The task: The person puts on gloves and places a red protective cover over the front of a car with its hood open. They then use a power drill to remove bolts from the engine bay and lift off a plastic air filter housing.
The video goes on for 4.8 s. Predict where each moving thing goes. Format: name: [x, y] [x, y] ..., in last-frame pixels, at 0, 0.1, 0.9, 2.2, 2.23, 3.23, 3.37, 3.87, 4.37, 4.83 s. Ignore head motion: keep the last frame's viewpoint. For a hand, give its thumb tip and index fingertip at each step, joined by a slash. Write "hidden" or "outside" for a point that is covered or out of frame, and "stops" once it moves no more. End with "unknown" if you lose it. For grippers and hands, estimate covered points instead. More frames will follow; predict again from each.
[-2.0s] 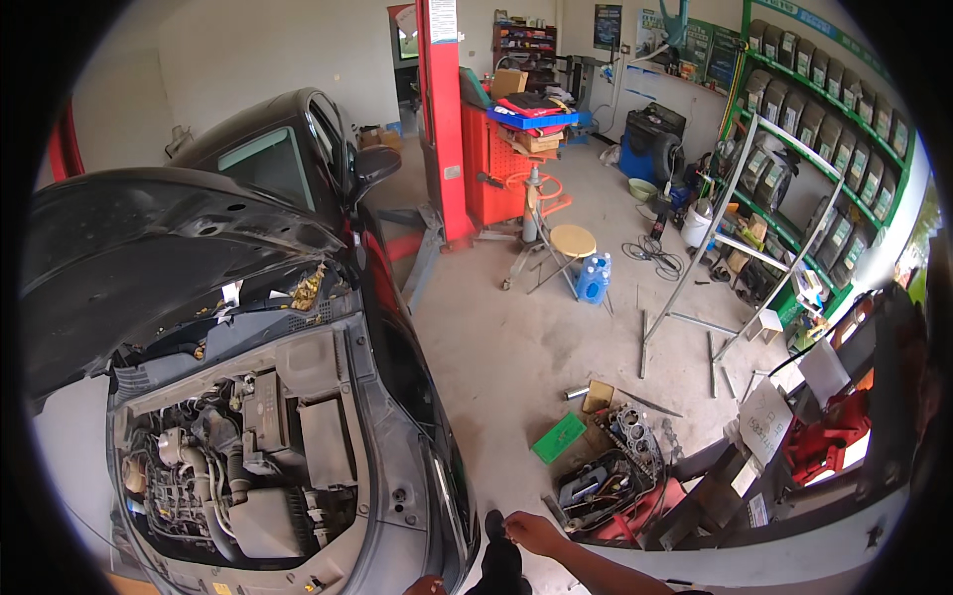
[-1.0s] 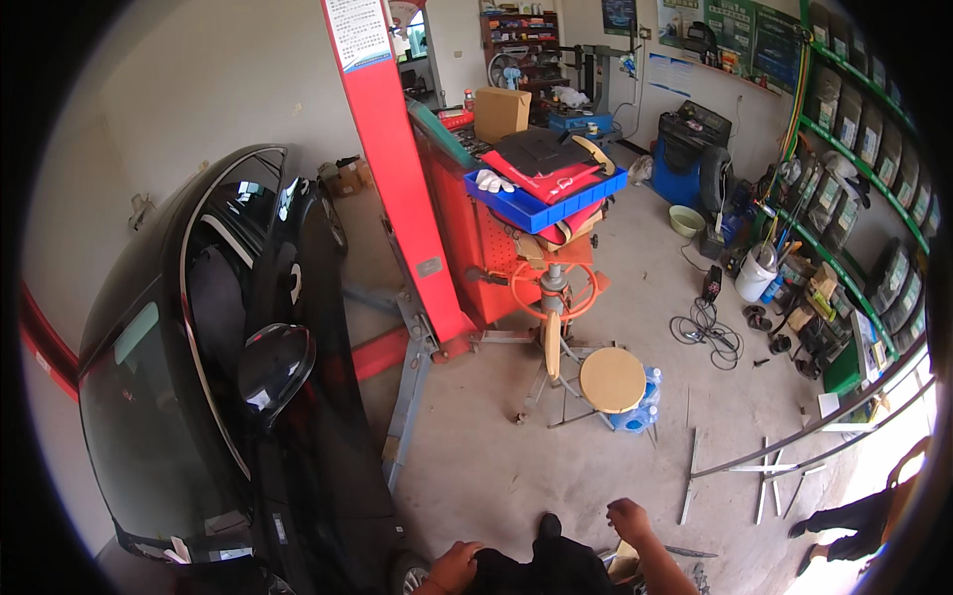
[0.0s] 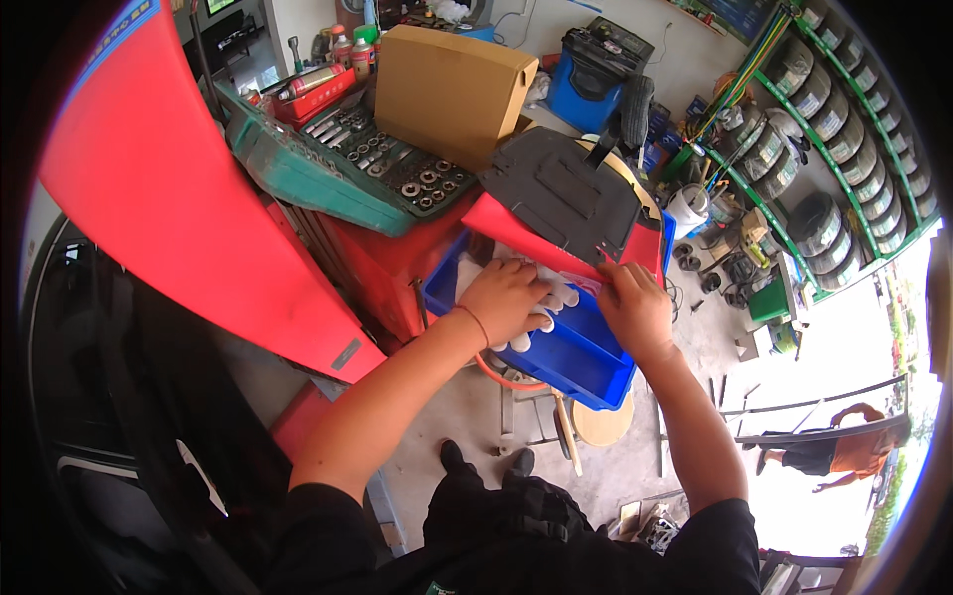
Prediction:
white work glove with blue cuff: [533, 309] [535, 301] [530, 364] [668, 454] [663, 453] [637, 500] [646, 509] [684, 579] outside hidden
white work glove with blue cuff: hidden hidden hidden hidden hidden [486, 225] [522, 256] [706, 548] outside outside
left hand: [540, 308]/[542, 289] [547, 299]/[543, 286] [493, 305]/[508, 316] [469, 254]/[465, 248] [466, 258]/[459, 251] [483, 215]/[470, 213] [514, 230]/[500, 224] [709, 535]/[702, 540] outside outside
right hand: [610, 284]/[605, 268] [613, 282]/[609, 268] [583, 431]/[536, 366] [667, 474]/[664, 461] [664, 476]/[661, 463] [618, 520]/[622, 503] [631, 527]/[640, 506] [665, 593]/[671, 582] outside outside

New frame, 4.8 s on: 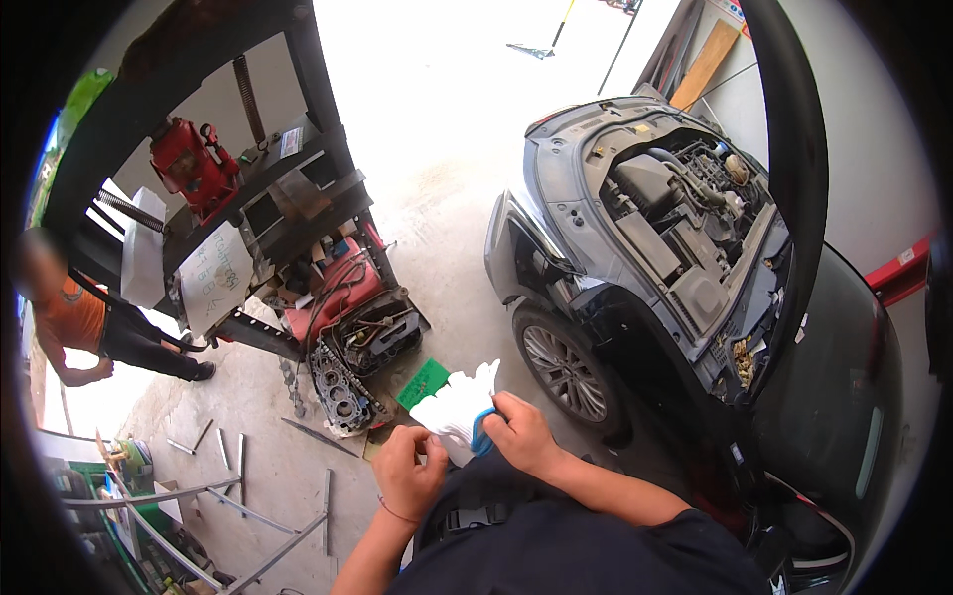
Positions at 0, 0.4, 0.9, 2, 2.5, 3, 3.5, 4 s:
white work glove with blue cuff: [459, 405] [467, 236] [447, 189] outside outside outside outside hidden
left hand: [439, 441]/[434, 438] [465, 271]/[470, 254] [440, 197]/[435, 192] outside outside outside outside unknown
right hand: [483, 417]/[489, 411] [477, 251]/[480, 266] [459, 205]/[470, 202] outside outside outside unknown

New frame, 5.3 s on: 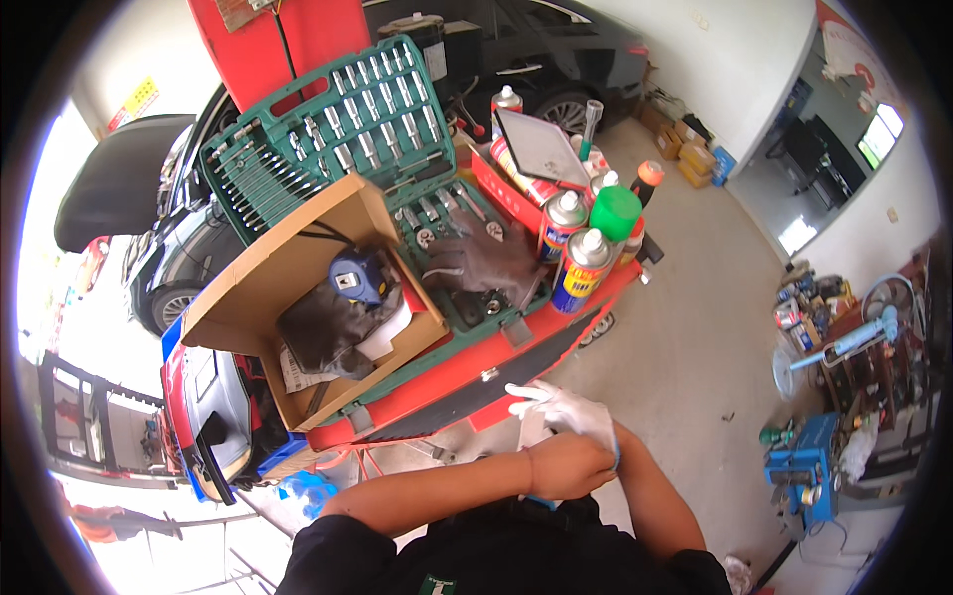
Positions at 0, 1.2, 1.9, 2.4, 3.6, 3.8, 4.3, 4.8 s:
white work glove with blue cuff: [536, 439] [491, 565] [361, 557] hidden [238, 572] [246, 564] [248, 569] [254, 555]
white work glove with blue cuff: [573, 416] [539, 529] outside [282, 583] hidden hidden hidden hidden
left hand: [612, 481]/[593, 477] [496, 488]/[498, 510] [376, 520]/[384, 528] [277, 543]/[293, 547] [235, 574]/[234, 554] [255, 570]/[251, 556] [246, 579]/[250, 575] [263, 573]/[254, 561]
right hand: [542, 411]/[517, 401] [513, 517]/[487, 554] outside [270, 570]/[304, 581] outside/[264, 582] [252, 589]/[255, 576] [234, 573]/[265, 576] [261, 563]/[255, 559]

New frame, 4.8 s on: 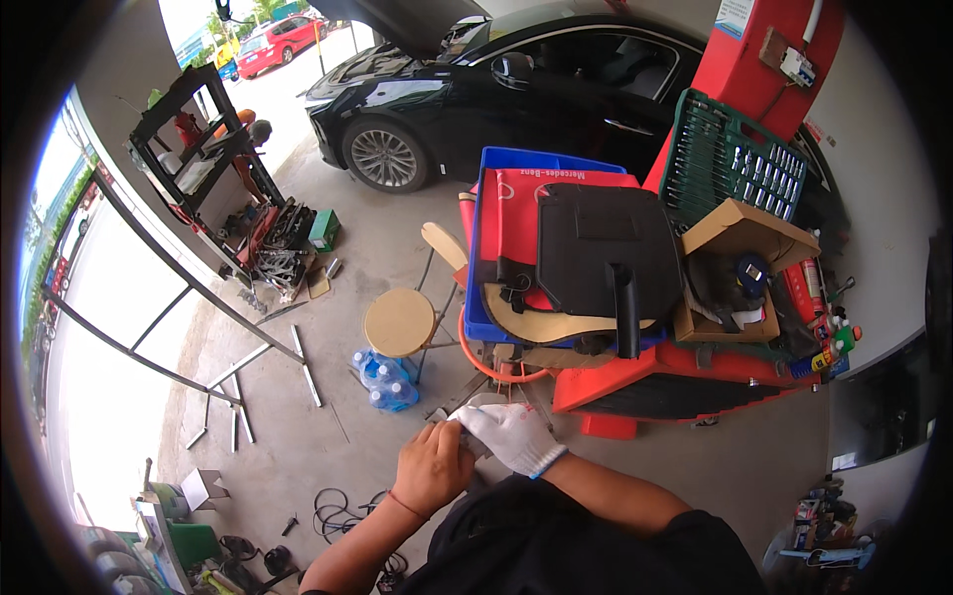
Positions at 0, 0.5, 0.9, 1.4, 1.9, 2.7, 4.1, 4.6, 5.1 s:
white work glove with blue cuff: [465, 424] [428, 413] [386, 360] [376, 309] [372, 305] hidden hidden hidden hidden
red fender cover with Honda logo: hidden hidden hidden [468, 215] [468, 215] [468, 215] [304, 179] [254, 238] [291, 281]
blue plastic tray with covers and welding mask: [563, 250] [563, 250] [563, 250] [563, 250] [563, 250] [563, 250] [553, 246] [536, 233] [528, 193]
black elastic steering wheel cover: hidden hidden hidden hidden hidden hidden [386, 246] [363, 283] [363, 283]
left hand: [454, 450]/[458, 431] [448, 418]/[441, 398] [410, 342]/[413, 322] [410, 281]/[436, 291] [404, 273]/[436, 280] [450, 246]/[460, 257] [265, 167]/[284, 162] [219, 219]/[236, 216] [254, 269]/[269, 267]
right hand: [463, 437]/[459, 428] [448, 454]/[450, 449] [390, 444]/[374, 438] [348, 399]/[353, 398] [336, 407]/[345, 404] [508, 366]/[489, 379] [611, 340]/[604, 327] [608, 331]/[595, 320] [651, 309]/[644, 299]

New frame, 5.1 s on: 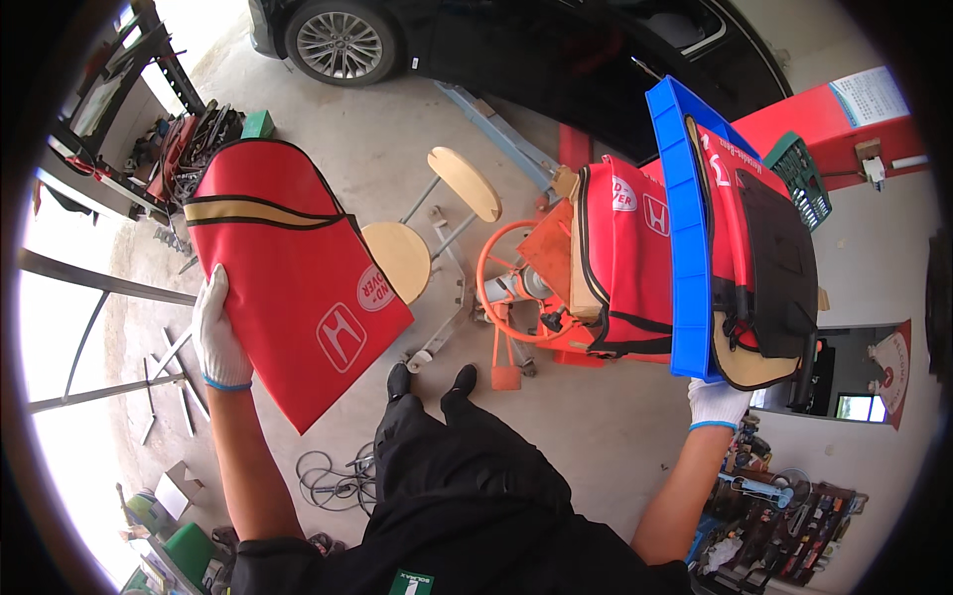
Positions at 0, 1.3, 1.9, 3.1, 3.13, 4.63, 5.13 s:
red fender cover with Honda logo: [298, 283] [296, 375] [358, 311] [687, 226] stops
red fender cover with BMW and Porsche logos: [625, 260] [625, 260] [625, 260] [625, 260] [625, 260] [203, 330] [241, 373]
blue plastic tray with covers and welding mask: [722, 238] [668, 256] [686, 260] [679, 284] [683, 283] [643, 230] [643, 230]
left hand: [218, 271]/[240, 255] [222, 401]/[240, 377] [369, 328]/[377, 305] [591, 174]/[570, 190] [574, 186]/[557, 204] [161, 333]/[160, 321] [203, 385]/[207, 378]
right hand: [751, 349]/[736, 328] [391, 357]/[386, 348] [678, 360]/[632, 343] [662, 350]/[649, 332] [669, 354]/[656, 334] [527, 372]/[504, 371] [303, 294]/[316, 298]

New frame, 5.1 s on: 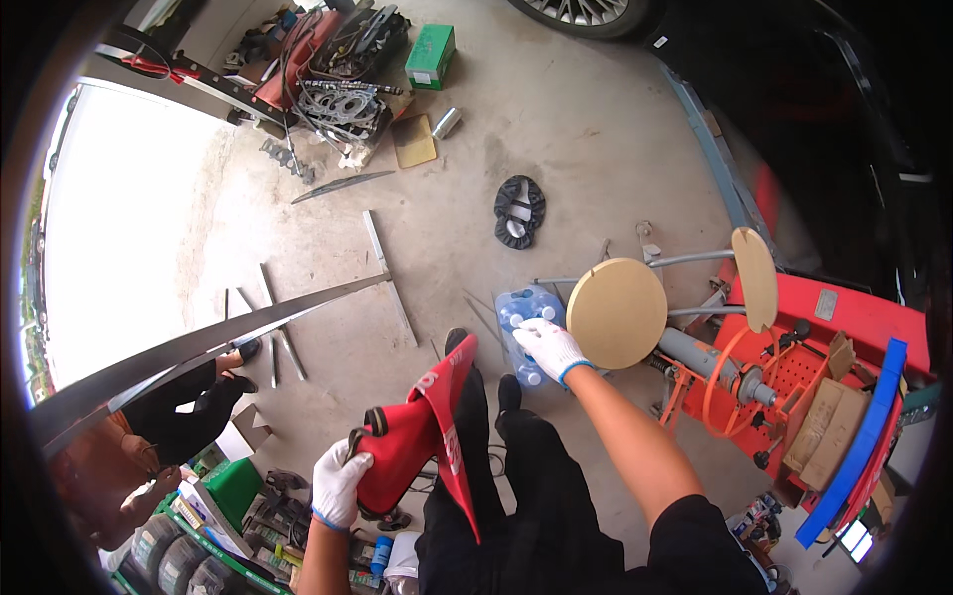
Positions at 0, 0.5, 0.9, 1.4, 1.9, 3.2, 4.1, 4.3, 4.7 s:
red fender cover with BMW and Porsche logos: [421, 434] [390, 403] [419, 412] [547, 279] outside hidden hidden hidden hidden
black elastic steering wheel cover: [518, 211] [512, 207] [564, 255] [651, 310] [651, 310] hidden hidden hidden hidden
left hand: [367, 459]/[369, 443] [363, 448]/[367, 448] [377, 428]/[382, 422] [515, 384]/[558, 336] outside unknown
right hand: [520, 330]/[526, 327] [523, 226]/[543, 238] [571, 301]/[575, 297] [595, 357]/[567, 319] [589, 20]/[606, 21] unknown

